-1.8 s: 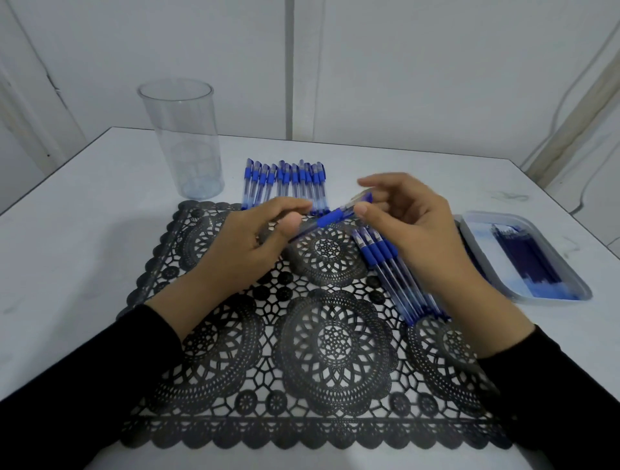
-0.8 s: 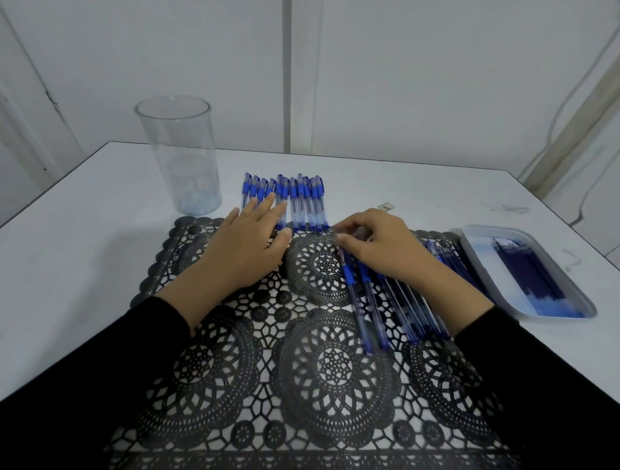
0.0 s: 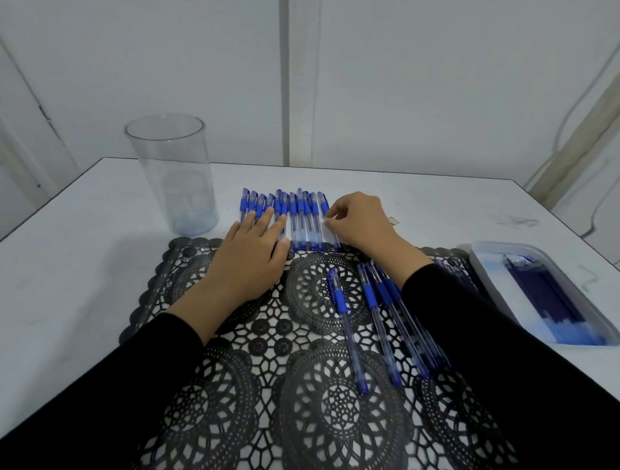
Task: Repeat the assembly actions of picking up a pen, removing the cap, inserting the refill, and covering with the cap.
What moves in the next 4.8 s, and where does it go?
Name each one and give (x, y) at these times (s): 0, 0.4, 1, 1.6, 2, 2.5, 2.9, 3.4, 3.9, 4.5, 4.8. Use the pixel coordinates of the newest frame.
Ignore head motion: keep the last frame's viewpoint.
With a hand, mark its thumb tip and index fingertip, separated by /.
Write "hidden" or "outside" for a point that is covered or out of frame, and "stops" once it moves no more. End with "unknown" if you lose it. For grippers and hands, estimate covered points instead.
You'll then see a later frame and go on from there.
blue gel pen: (328, 220) (343, 221) (313, 223) (286, 290) (289, 295) (265, 281) (260, 278) (268, 290) (275, 297) stops
clear pen cap with blue clip: (322, 199) (337, 201) (292, 176) (331, 267) (334, 276) (357, 258) (317, 297) (309, 303) stops
silver pen tip cone: hidden hidden hidden hidden hidden (307, 257) (300, 253) (311, 268) (321, 276) (316, 278) (317, 282)
left hand: (283, 236)/(282, 210) (283, 237)/(283, 211) (303, 215)/(291, 177) (298, 286)/(310, 256) (297, 285)/(319, 250) (276, 274)/(295, 243) (278, 272)/(283, 243) (283, 283)/(287, 254) (294, 288)/(298, 264) (289, 289)/(295, 266) (290, 291)/(296, 265)
right hand: (329, 216)/(327, 218) (349, 223)/(344, 221) (321, 241)/(320, 223) (326, 269)/(320, 255) (331, 274)/(323, 273) (361, 250)/(357, 252) (320, 293)/(313, 285) (329, 271)/(322, 262) (322, 279)/(319, 269) (315, 272)/(319, 279) (317, 280)/(316, 279)

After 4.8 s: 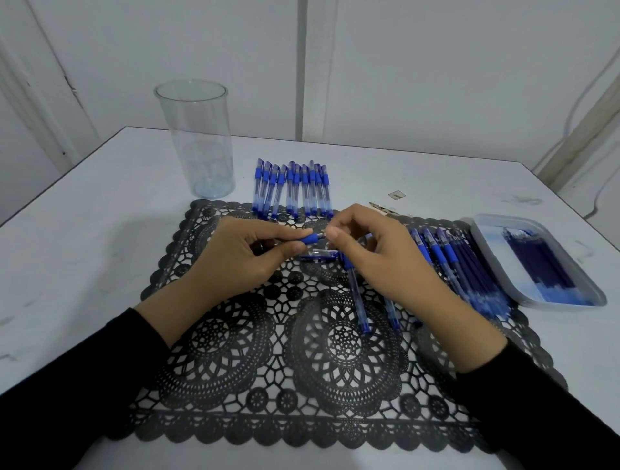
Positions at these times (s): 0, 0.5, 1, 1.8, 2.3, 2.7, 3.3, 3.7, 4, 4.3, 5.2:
blue gel pen: (291, 242) (289, 243) (279, 239) (284, 245) (283, 244) (276, 236) (280, 233) (341, 231) (396, 235) (411, 234) (452, 235)
silver pen tip cone: (327, 235) (332, 236) (339, 241) hidden hidden hidden hidden hidden hidden hidden hidden
blue ink refill: hidden hidden hidden (319, 235) (327, 233) (340, 215) (379, 195) (452, 218) (483, 248) hidden hidden
left hand: (303, 243)/(309, 220) (299, 245)/(307, 221) (290, 240)/(295, 219) (295, 244)/(301, 220) (294, 245)/(301, 220) (288, 236)/(292, 217) (291, 235)/(298, 213) (352, 232)/(359, 211) (413, 235)/(418, 220) (426, 232)/(427, 219) (464, 236)/(470, 221)
right hand: (327, 232)/(327, 233) (330, 237)/(324, 230) (337, 243)/(336, 238) (345, 238)/(337, 236) (347, 230)/(343, 230) (378, 207)/(382, 205) (408, 180)/(410, 167) (465, 179)/(463, 171) (482, 212)/(485, 212) (463, 233)/(463, 233) (525, 254)/(511, 250)

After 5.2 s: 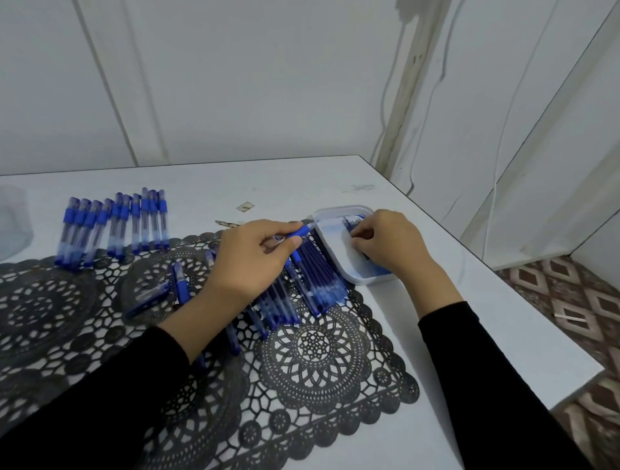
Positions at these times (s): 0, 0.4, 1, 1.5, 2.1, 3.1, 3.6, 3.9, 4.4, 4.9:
blue gel pen: (285, 238) (285, 239) (279, 236) (204, 232) (173, 240) (177, 242) (162, 251) (127, 263) (72, 288) (81, 288)
blue ink refill: (355, 235) (351, 235) (351, 231) (299, 179) (263, 187) (226, 213) (201, 229) (166, 243) hidden hidden
left hand: (294, 236)/(298, 221) (293, 237)/(297, 220) (291, 234)/(295, 218) (217, 233)/(222, 211) (188, 242)/(194, 218) (192, 240)/(192, 215) (178, 249)/(180, 225) (144, 261)/(144, 236) (91, 284)/(92, 258) (96, 287)/(97, 261)
right hand: (358, 237)/(349, 236) (357, 237)/(345, 237) (350, 226)/(343, 217) (299, 180)/(299, 167) (272, 185)/(271, 174) (232, 206)/(222, 211) (220, 218)/(210, 213) (175, 243)/(169, 235) (166, 300)/(154, 297) (169, 294)/(157, 292)

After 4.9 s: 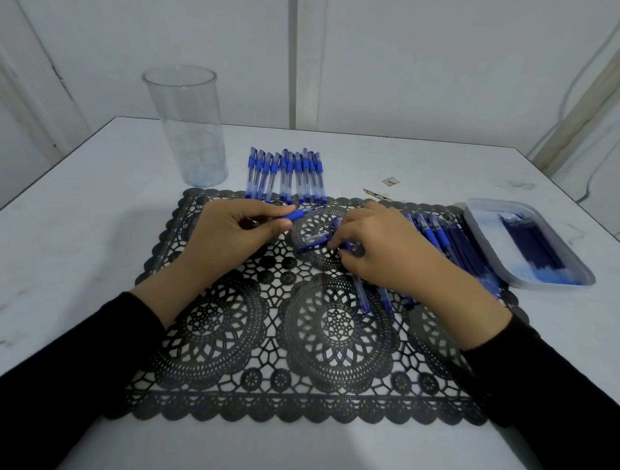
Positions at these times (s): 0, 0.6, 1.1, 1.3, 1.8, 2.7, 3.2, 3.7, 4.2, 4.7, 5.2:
blue gel pen: (276, 219) (276, 219) (278, 223) (282, 226) (290, 230) (290, 230) (290, 230) (269, 222) (274, 224) (285, 226) (289, 225)
clear pen cap with blue clip: (314, 242) (314, 242) (314, 242) (314, 242) (314, 242) (314, 242) (314, 242) (311, 242) (336, 211) (325, 221) (325, 220)
silver pen tip cone: hidden hidden (341, 221) (339, 212) (328, 223) (333, 223) (327, 224) (308, 212) (313, 215) hidden hidden
left hand: (287, 221)/(289, 201) (287, 223)/(289, 202) (292, 225)/(294, 203) (293, 228)/(297, 207) (301, 233)/(305, 208) (303, 233)/(307, 210) (300, 233)/(304, 210) (279, 224)/(283, 204) (283, 229)/(287, 207) (289, 229)/(296, 202) (293, 231)/(300, 203)
right hand: (335, 242)/(322, 238) (333, 241)/(328, 235) (337, 230)/(345, 220) (340, 221)/(346, 211) (329, 227)/(330, 221) (331, 225)/(327, 216) (328, 223)/(324, 220) (320, 238)/(314, 231) (342, 211)/(337, 204) (328, 222)/(324, 211) (329, 220)/(323, 212)

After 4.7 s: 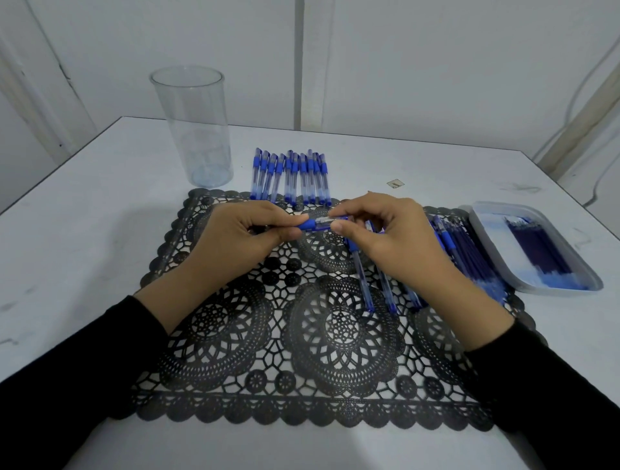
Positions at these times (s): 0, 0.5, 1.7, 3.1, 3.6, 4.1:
blue gel pen: (290, 228) (295, 227) (354, 258) (353, 272) stops
blue gel pen: (325, 178) (325, 178) (325, 178) (329, 176) (343, 168) (323, 177)
clear pen cap with blue clip: (330, 223) (330, 222) (340, 209) (336, 225) stops
clear pen cap with blue clip: (323, 160) (323, 160) (323, 160) (325, 157) (331, 144) (314, 127)
left hand: (295, 230)/(302, 203) (298, 232)/(305, 205) (286, 227)/(281, 191) (293, 193)/(292, 169) (299, 178)/(301, 156) (316, 165)/(308, 132)
right hand: (334, 224)/(330, 213) (334, 222)/(328, 214) (338, 203)/(333, 200) (327, 180)/(329, 179) (351, 174)/(347, 170) (330, 200)/(331, 185)

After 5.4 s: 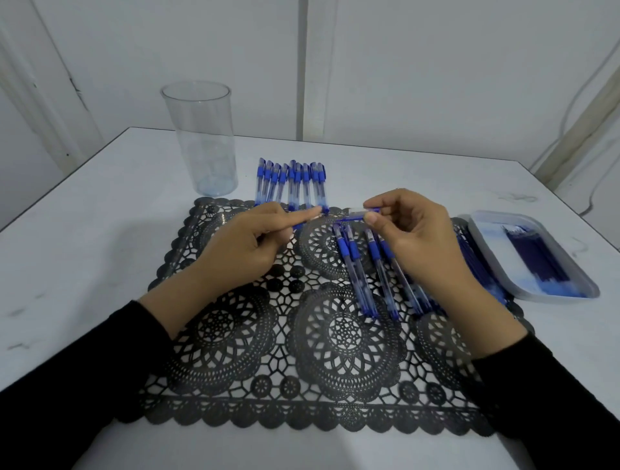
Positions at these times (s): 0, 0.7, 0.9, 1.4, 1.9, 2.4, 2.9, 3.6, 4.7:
clear pen cap with blue clip: (356, 215) (320, 249) stops
silver pen tip cone: hidden (316, 210) (319, 216) (326, 231) (325, 231) (325, 235) (325, 239) (332, 257) hidden
left hand: (283, 227)/(313, 198) (290, 218)/(295, 201) (293, 224)/(298, 209) (306, 234)/(310, 215) (303, 233)/(308, 216) (303, 237)/(307, 217) (302, 241)/(307, 220) (297, 238)/(302, 219) (303, 236)/(305, 217)
right hand: (366, 214)/(364, 208) (323, 246)/(324, 242) (330, 242)/(329, 238) (328, 229)/(329, 230) (323, 231)/(325, 227) (325, 233)/(323, 228) (327, 236)/(325, 234) (335, 257)/(331, 256) (336, 235)/(335, 229)

